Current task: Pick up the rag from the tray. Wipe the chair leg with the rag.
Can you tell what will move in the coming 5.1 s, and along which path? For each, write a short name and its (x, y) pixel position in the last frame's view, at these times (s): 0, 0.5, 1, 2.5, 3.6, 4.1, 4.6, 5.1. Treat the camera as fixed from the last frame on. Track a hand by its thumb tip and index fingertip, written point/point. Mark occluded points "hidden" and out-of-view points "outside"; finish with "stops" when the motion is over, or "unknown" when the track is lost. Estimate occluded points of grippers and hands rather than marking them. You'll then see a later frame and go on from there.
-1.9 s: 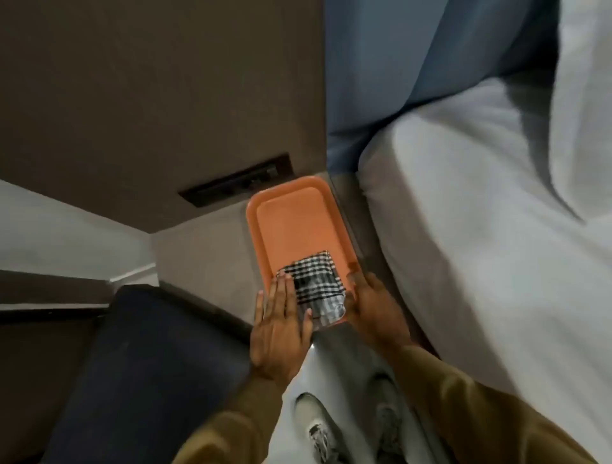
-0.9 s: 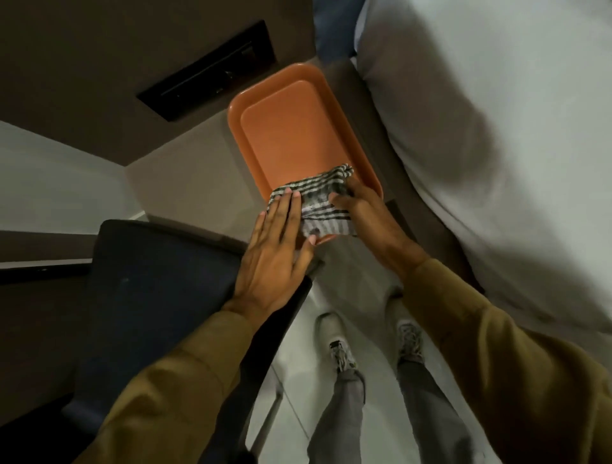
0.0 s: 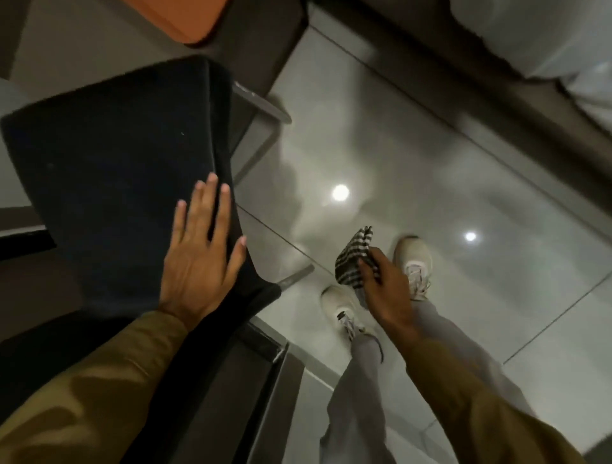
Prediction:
black-and-white checkered rag: (355, 260) (274, 281) (282, 268) (284, 269) (287, 267) (279, 270) (287, 268) (284, 201)
left hand: (243, 234)/(221, 185) (253, 211)/(219, 173) (249, 210)/(227, 174) (243, 210)/(211, 181) (246, 210)/(220, 168) (245, 210)/(221, 168) (246, 212)/(225, 170) (237, 141)/(207, 95)
right hand: (361, 262)/(359, 251) (284, 286)/(276, 272) (294, 266)/(286, 261) (293, 277)/(294, 264) (293, 279)/(292, 267) (287, 284)/(288, 271) (292, 272)/(294, 263) (300, 202)/(283, 201)

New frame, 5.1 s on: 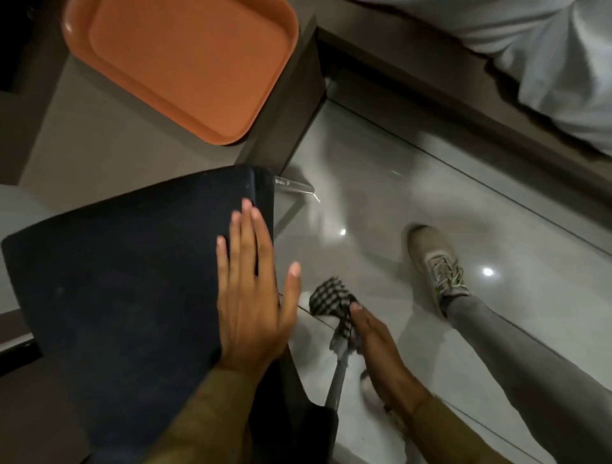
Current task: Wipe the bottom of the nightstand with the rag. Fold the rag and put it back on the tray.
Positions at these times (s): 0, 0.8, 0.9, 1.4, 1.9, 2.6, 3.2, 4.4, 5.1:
black-and-white checkered rag: (334, 305) (279, 143) (278, 142) (281, 151) (297, 169) (298, 169) (294, 177) (289, 177) (305, 130)
left hand: (292, 263)/(255, 213) (263, 130)/(227, 96) (266, 131)/(228, 96) (267, 134)/(235, 98) (268, 133)/(238, 100) (264, 132)/(234, 100) (261, 130)/(234, 101) (263, 132)/(230, 103) (264, 129)/(228, 96)
right hand: (352, 305)/(331, 304) (269, 171)/(269, 143) (271, 168)/(276, 141) (284, 166)/(283, 157) (296, 169)/(294, 161) (298, 176)/(299, 171) (304, 177)/(301, 173) (297, 173)/(292, 171) (319, 102)/(297, 108)

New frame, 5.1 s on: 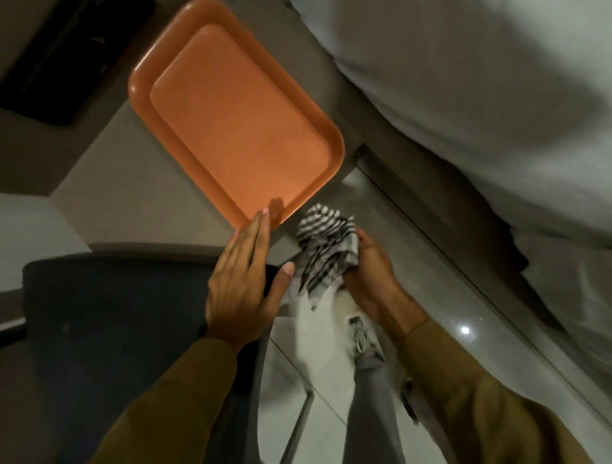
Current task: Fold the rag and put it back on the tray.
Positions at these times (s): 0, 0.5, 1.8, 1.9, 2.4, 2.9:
black-and-white checkered rag: (325, 248) (260, 190) (249, 150) (253, 154) (258, 160) (254, 153)
left hand: (288, 259)/(264, 211) (229, 186)/(233, 175) (244, 175)/(203, 141) (243, 173)/(201, 140) (249, 191)/(230, 162) (249, 169)/(205, 156)
right hand: (344, 227)/(323, 223) (301, 103)/(249, 139) (274, 115)/(262, 111) (278, 116)/(265, 114) (294, 154)/(270, 118) (297, 158)/(273, 124)

